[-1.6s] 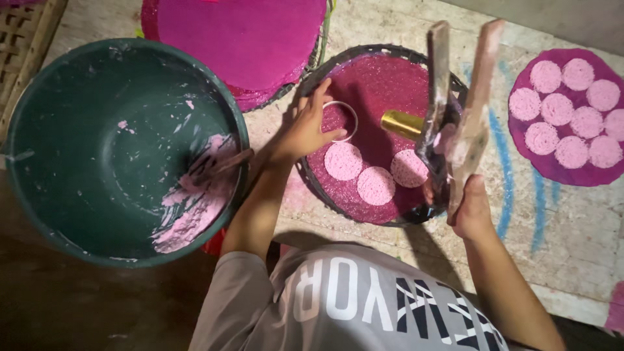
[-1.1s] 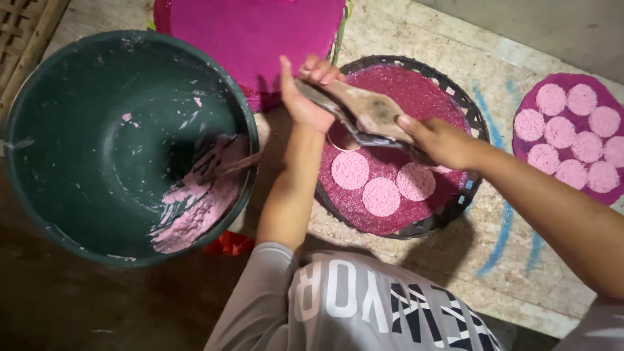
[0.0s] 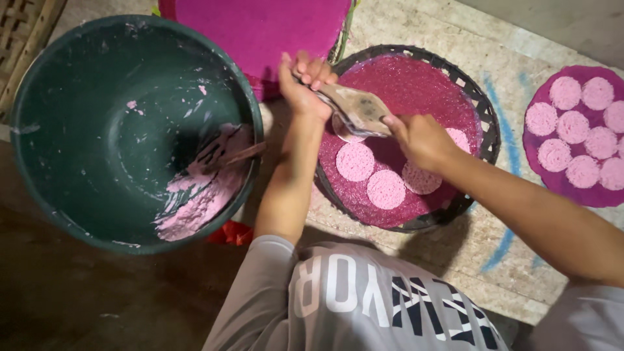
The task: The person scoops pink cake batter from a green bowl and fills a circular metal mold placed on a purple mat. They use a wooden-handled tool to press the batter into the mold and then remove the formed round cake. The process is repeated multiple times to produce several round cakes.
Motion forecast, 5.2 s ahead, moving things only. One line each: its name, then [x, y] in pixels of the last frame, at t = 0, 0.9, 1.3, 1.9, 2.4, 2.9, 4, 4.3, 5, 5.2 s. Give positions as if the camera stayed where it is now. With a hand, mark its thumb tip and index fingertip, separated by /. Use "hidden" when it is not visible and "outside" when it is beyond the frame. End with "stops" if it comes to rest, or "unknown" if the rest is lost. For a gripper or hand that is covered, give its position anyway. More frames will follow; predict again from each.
wooden-handled dough press with brass barrel: [359, 110] [330, 333] [214, 273] [114, 199] [72, 203] [91, 172] [86, 158] [108, 165] [85, 149] [80, 141]
long wooden spatula stick: [236, 158] [236, 158] [236, 158] [246, 160] [202, 170] [216, 169] [232, 185] [157, 162] [235, 178] [220, 188]
left hand: [286, 55]/[301, 74] [314, 293]/[327, 269] [235, 308]/[251, 295] [143, 232]/[126, 207] [87, 202]/[35, 176] [116, 180]/[91, 160] [117, 181]/[101, 169] [140, 184]/[118, 177] [112, 163]/[79, 139] [122, 159]/[40, 126]
right hand: [388, 118]/[398, 139] outside/[371, 307] [340, 293]/[337, 253] [257, 172]/[239, 151] [213, 176]/[201, 170] [246, 191]/[185, 160] [235, 187]/[241, 201] [173, 169]/[178, 191] [209, 175]/[193, 160] [215, 191]/[197, 179]

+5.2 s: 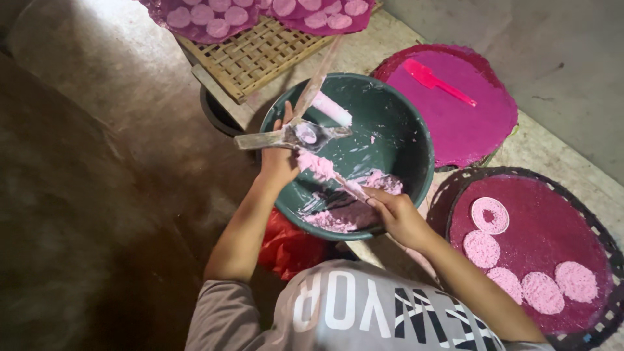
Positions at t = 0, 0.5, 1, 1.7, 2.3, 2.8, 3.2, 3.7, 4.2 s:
wooden-handled dough press with brass barrel: [304, 123] [310, 124] [329, 131] [337, 173] [304, 128] [306, 130] [309, 134] [301, 143] [444, 209]
long wooden spatula stick: [369, 200] [373, 192] [395, 165] [408, 186] [357, 189] [365, 183] [387, 178] [411, 189] hidden
left hand: [315, 146]/[294, 103] [319, 144]/[308, 113] [316, 141]/[316, 113] [343, 176]/[341, 162] [306, 145]/[296, 120] [314, 146]/[305, 126] [309, 146]/[301, 118] [301, 159]/[296, 145] [396, 240]/[411, 234]
right hand: [372, 199]/[362, 184] [380, 185]/[367, 173] [401, 167]/[389, 158] [379, 202]/[375, 187] [368, 204]/[358, 187] [366, 188]/[361, 185] [389, 185]/[377, 179] [398, 201]/[392, 180] [537, 199]/[505, 146]

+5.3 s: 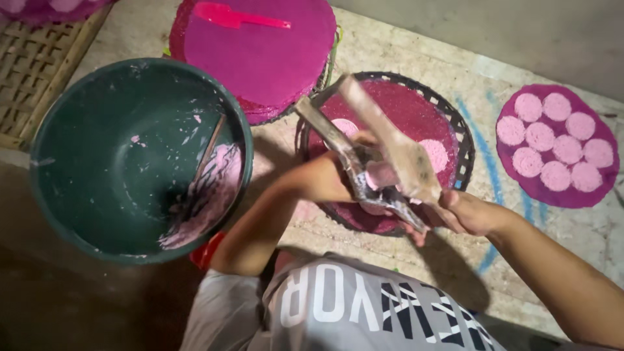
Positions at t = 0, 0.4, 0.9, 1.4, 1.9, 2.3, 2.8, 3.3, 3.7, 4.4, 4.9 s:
wooden-handled dough press with brass barrel: [385, 171] [384, 139] [370, 125] [379, 119] [448, 145] [490, 184] [513, 204] [523, 228] [495, 195] [394, 148] [402, 142]
small circular ring mold: [341, 135] [341, 135] [341, 135] [341, 135] [341, 135] [341, 135] [348, 142] [387, 157] [387, 165] [381, 167] [381, 167]
left hand: [373, 196]/[385, 163] [314, 76]/[335, 74] [301, 67]/[316, 69] [323, 108]/[333, 108] [329, 162]/[337, 139] [337, 161]/[347, 139] [359, 156]/[336, 115] [389, 177]/[389, 165] [393, 189]/[395, 173] [329, 94]/[343, 101] [345, 91]/[356, 98]
right hand: [449, 194]/[400, 211] [425, 144]/[410, 180] [399, 136]/[407, 170] [411, 135]/[394, 166] [472, 184]/[424, 164] [511, 234]/[464, 199] [531, 259]/[481, 219] [539, 279]/[493, 233] [520, 242]/[466, 221] [420, 158]/[424, 189] [429, 155]/[436, 177]

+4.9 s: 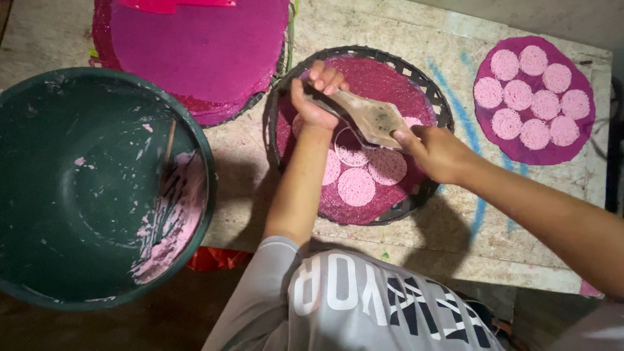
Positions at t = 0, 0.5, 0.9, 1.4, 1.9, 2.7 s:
wooden-handled dough press with brass barrel: [371, 122] [368, 134] [365, 122] [385, 122] [470, 167] [506, 188]
small circular ring mold: [354, 147] [354, 147] [354, 147] [354, 147] [354, 147] [366, 130]
left hand: [301, 74]/[313, 81] [305, 87]/[316, 89] [301, 71]/[310, 75] [335, 109]/[339, 102] [348, 173]/[363, 154] [375, 152]/[363, 97]
right hand: [399, 133]/[411, 153] [399, 138]/[411, 169] [395, 128]/[405, 151] [427, 153]/[402, 157] [489, 212]/[448, 195] [523, 232]/[470, 210]

